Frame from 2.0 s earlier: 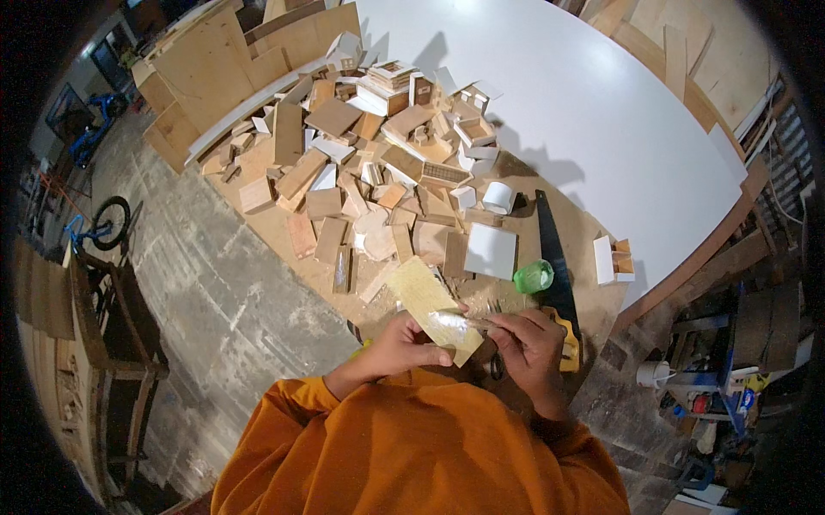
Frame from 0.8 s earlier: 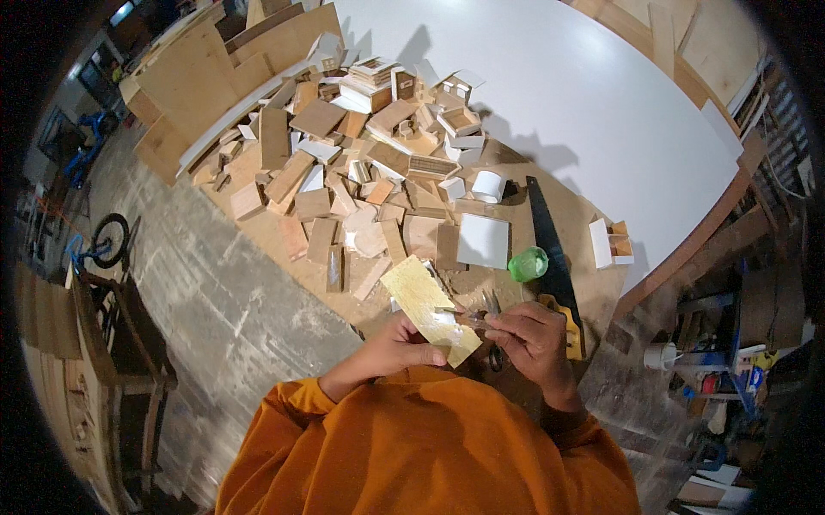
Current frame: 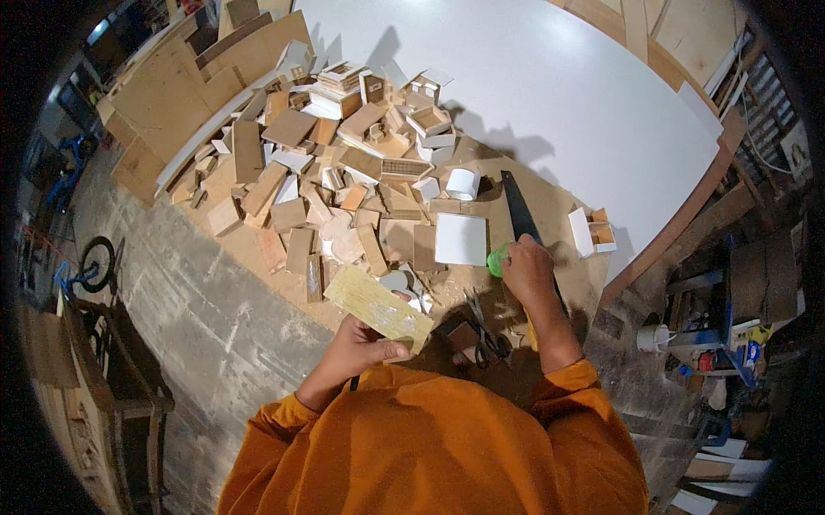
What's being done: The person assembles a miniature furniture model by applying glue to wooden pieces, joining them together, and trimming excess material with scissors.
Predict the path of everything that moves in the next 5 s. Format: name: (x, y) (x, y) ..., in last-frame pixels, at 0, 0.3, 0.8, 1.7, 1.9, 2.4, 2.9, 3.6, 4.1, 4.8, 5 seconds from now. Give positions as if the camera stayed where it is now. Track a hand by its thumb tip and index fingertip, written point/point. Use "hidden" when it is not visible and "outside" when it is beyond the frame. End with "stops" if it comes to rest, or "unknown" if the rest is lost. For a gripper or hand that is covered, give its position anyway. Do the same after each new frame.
thin rectangular wood veneer strip: (379, 308) (382, 307) (407, 310) (392, 305) (391, 307) (389, 305) (380, 314) (387, 314) (352, 319) (414, 310) (414, 306)
wooden glue spreader stick: (515, 262) (513, 262) (452, 314) (423, 323) (426, 318) (429, 337) (442, 319) (445, 310) (522, 263) (513, 261) (513, 261)
left hand: (411, 352)/(405, 303) (413, 347)/(408, 299) (429, 358)/(436, 309) (430, 353)/(424, 299) (430, 353)/(423, 301) (424, 351)/(417, 300) (420, 350)/(405, 297) (418, 351)/(409, 300) (383, 343)/(372, 308) (394, 336)/(388, 297) (394, 334)/(378, 288)
right hand: (509, 258)/(514, 254) (513, 260)/(517, 252) (477, 320)/(479, 310) (451, 344)/(454, 329) (456, 334)/(459, 325) (454, 335)/(458, 324) (466, 332)/(472, 321) (465, 329)/(475, 318) (531, 268)/(537, 265) (433, 302)/(438, 298) (440, 295)/(439, 295)

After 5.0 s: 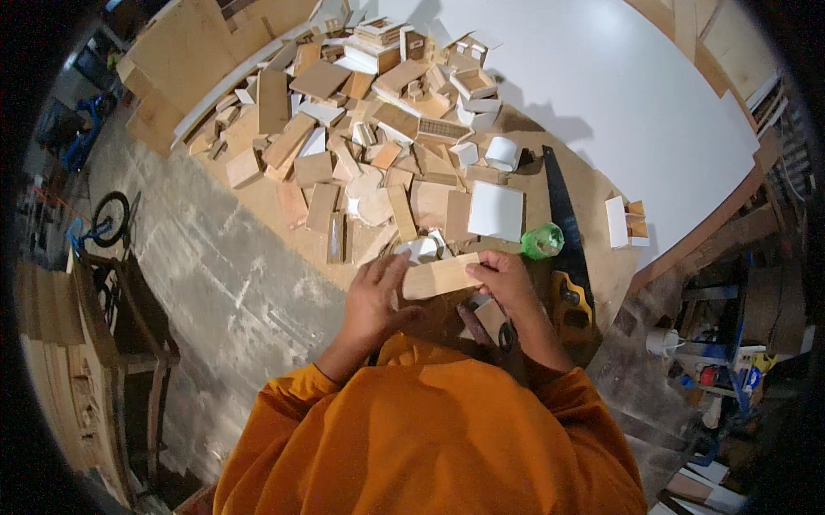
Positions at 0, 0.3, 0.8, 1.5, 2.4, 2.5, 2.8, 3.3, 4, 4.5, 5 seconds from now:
left hand: (416, 304)/(405, 253) (381, 292)/(374, 271) (394, 301)/(393, 283) (398, 308)/(399, 292) (408, 307)/(410, 285) (408, 307)/(410, 285) (410, 308)/(412, 285) (412, 311)/(413, 287) stops
right hand: (469, 267)/(467, 267) (472, 262)/(470, 258) (469, 260)/(470, 258) (477, 262)/(478, 260) (476, 261)/(476, 262) (476, 261)/(476, 261) (476, 260)/(476, 260) (476, 255)/(478, 248) (472, 254)/(477, 246) (448, 273)/(446, 262) (441, 280)/(440, 272)

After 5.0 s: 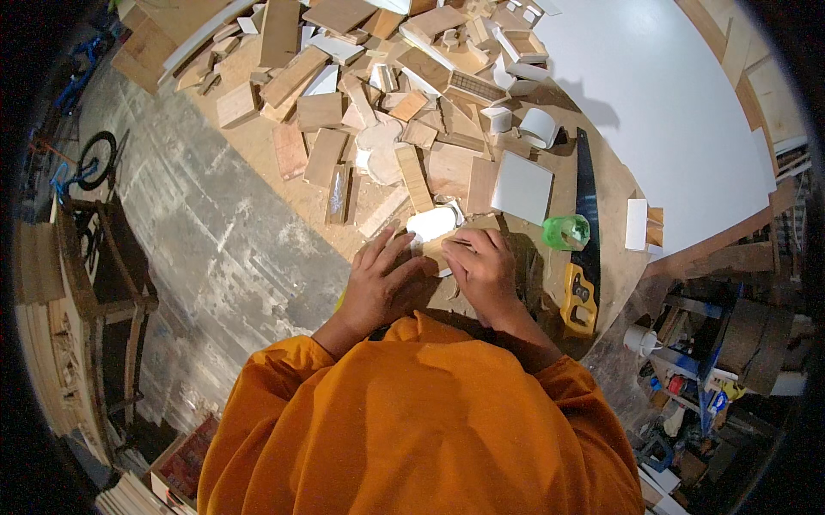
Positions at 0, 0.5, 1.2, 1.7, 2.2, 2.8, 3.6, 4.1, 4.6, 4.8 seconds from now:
thin rectangular wood veneer strip: (441, 248) (446, 250) (453, 260) (450, 272) (455, 281) (455, 290) (455, 285) (449, 266) (450, 271) (449, 247)
guitar-shaped wooden cutout with one white face: (429, 224) (430, 224) (423, 236) (491, 270) (479, 239) (469, 247) (469, 244) (456, 220) (450, 239) (445, 275)
left hand: (416, 290)/(421, 260) (401, 285)/(410, 252) (405, 272)/(394, 232) (412, 283)/(411, 270) (425, 281)/(426, 254) (435, 272)/(435, 250) (429, 263)/(433, 246) (424, 253)/(430, 238) (430, 272)/(438, 259) (410, 242)/(429, 220)
right hand: (452, 255)/(453, 246) (455, 223)/(457, 211) (434, 232)/(441, 222) (508, 278)/(506, 256) (498, 242)/(500, 212) (488, 249)/(489, 223) (487, 245)/(485, 224) (465, 273)/(471, 262) (471, 273)/(475, 263) (486, 256)/(485, 243)

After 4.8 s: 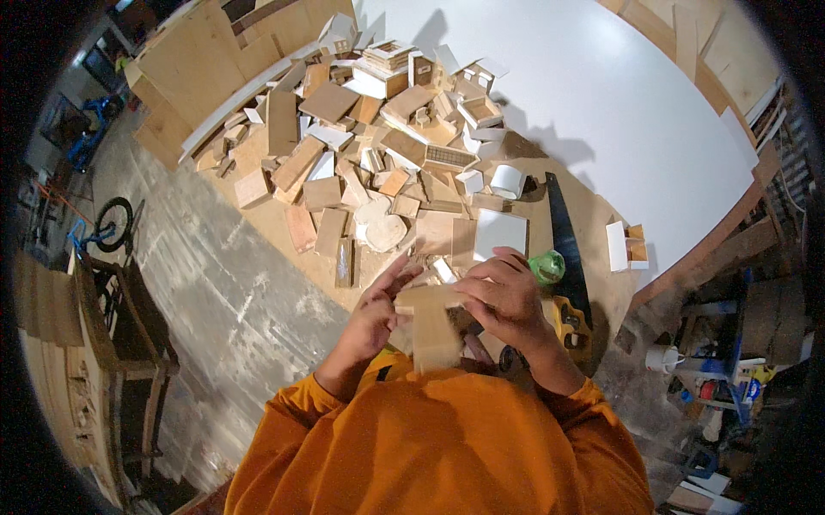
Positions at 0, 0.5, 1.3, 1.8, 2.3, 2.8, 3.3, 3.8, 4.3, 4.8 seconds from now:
thin rectangular wood veneer strip: (436, 295) (472, 250) (459, 254) (444, 248) (382, 241) (419, 251) (468, 303) (477, 320) (470, 298) (464, 253)
guitar-shaped wooden cutout with one white face: (432, 317) (431, 289) (441, 301) (440, 305) (402, 288) (425, 307) (450, 342) (455, 357) (453, 351) (432, 279)
black-handled scissors: (509, 357) (509, 357) (509, 357) (509, 357) (515, 343) (524, 337) (501, 361) (500, 359) (509, 359) (533, 348)
left hand: (404, 295)/(419, 276) (417, 275)/(424, 261) (425, 287)/(433, 275) (412, 282)/(420, 274) (372, 278)/(380, 268) (393, 291)/(401, 276) (423, 331)/(434, 316) (429, 349)/(442, 332) (422, 333)/(437, 313) (422, 301)/(434, 275)
right hand: (467, 298)/(463, 287) (494, 265)/(498, 235) (455, 285)/(453, 278) (480, 277)/(477, 272) (507, 355)/(523, 344) (525, 355)/(533, 335) (513, 404)/(512, 348) (503, 392)/(506, 342) (517, 396)/(509, 342) (531, 378)/(525, 335)

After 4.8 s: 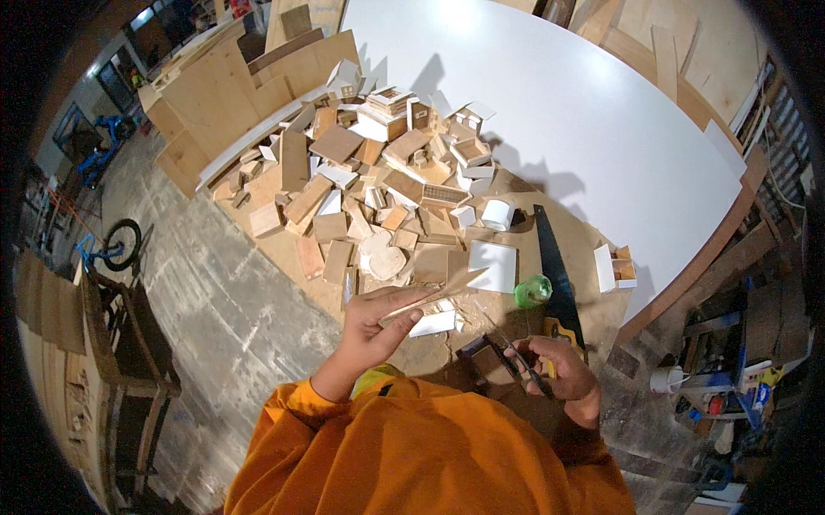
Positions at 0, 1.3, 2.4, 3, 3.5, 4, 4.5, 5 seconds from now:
thin rectangular wood veneer strip: (451, 273) (454, 290) (455, 312) (450, 298) (483, 275) (486, 274) (455, 260) (455, 341)
guitar-shaped wooden cutout with one white face: (424, 296) (410, 285) (402, 294) (417, 306) (441, 318) (450, 319) (418, 308) (403, 317)
black-handled scissors: (521, 360) (522, 295) (487, 345) (510, 337) (538, 289) (548, 304) (529, 341) (545, 362)
left hand: (416, 316)/(426, 293) (434, 316)/(432, 297) (429, 322)/(427, 300) (437, 319)/(441, 296) (437, 302)/(450, 286) (381, 292)/(414, 273) (407, 292)/(412, 274) (407, 311)/(422, 294)
right hand: (521, 388)/(513, 349) (466, 306)/(482, 281) (468, 384)/(475, 340) (486, 352)/(486, 325) (473, 326)/(480, 297) (473, 332)/(483, 310) (481, 347)/(494, 328) (528, 356)/(523, 336)

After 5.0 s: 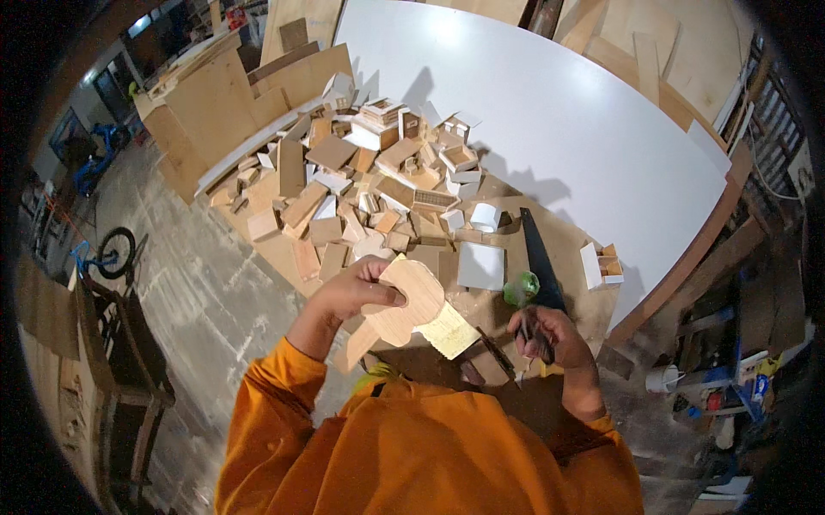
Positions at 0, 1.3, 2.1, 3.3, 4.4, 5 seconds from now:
thin rectangular wood veneer strip: (447, 331) (430, 349) (420, 352) (438, 328) stops
guitar-shaped wooden cutout with one white face: (397, 309) (402, 313) (407, 319) (405, 320) (406, 324) (410, 326)
black-handled scissors: (530, 330) (490, 317) (476, 342) (488, 345) (480, 357) (482, 358)
left hand: (401, 303)/(414, 287) (412, 321)/(411, 295) (419, 330)/(418, 297) (423, 344)/(430, 323) (425, 352)/(432, 339) (429, 352)/(437, 341)
right hand: (518, 343)/(512, 326) (464, 342)/(476, 315) (465, 378)/(478, 331) (488, 387)/(498, 342) (485, 392)/(504, 357) (484, 393)/(502, 354)

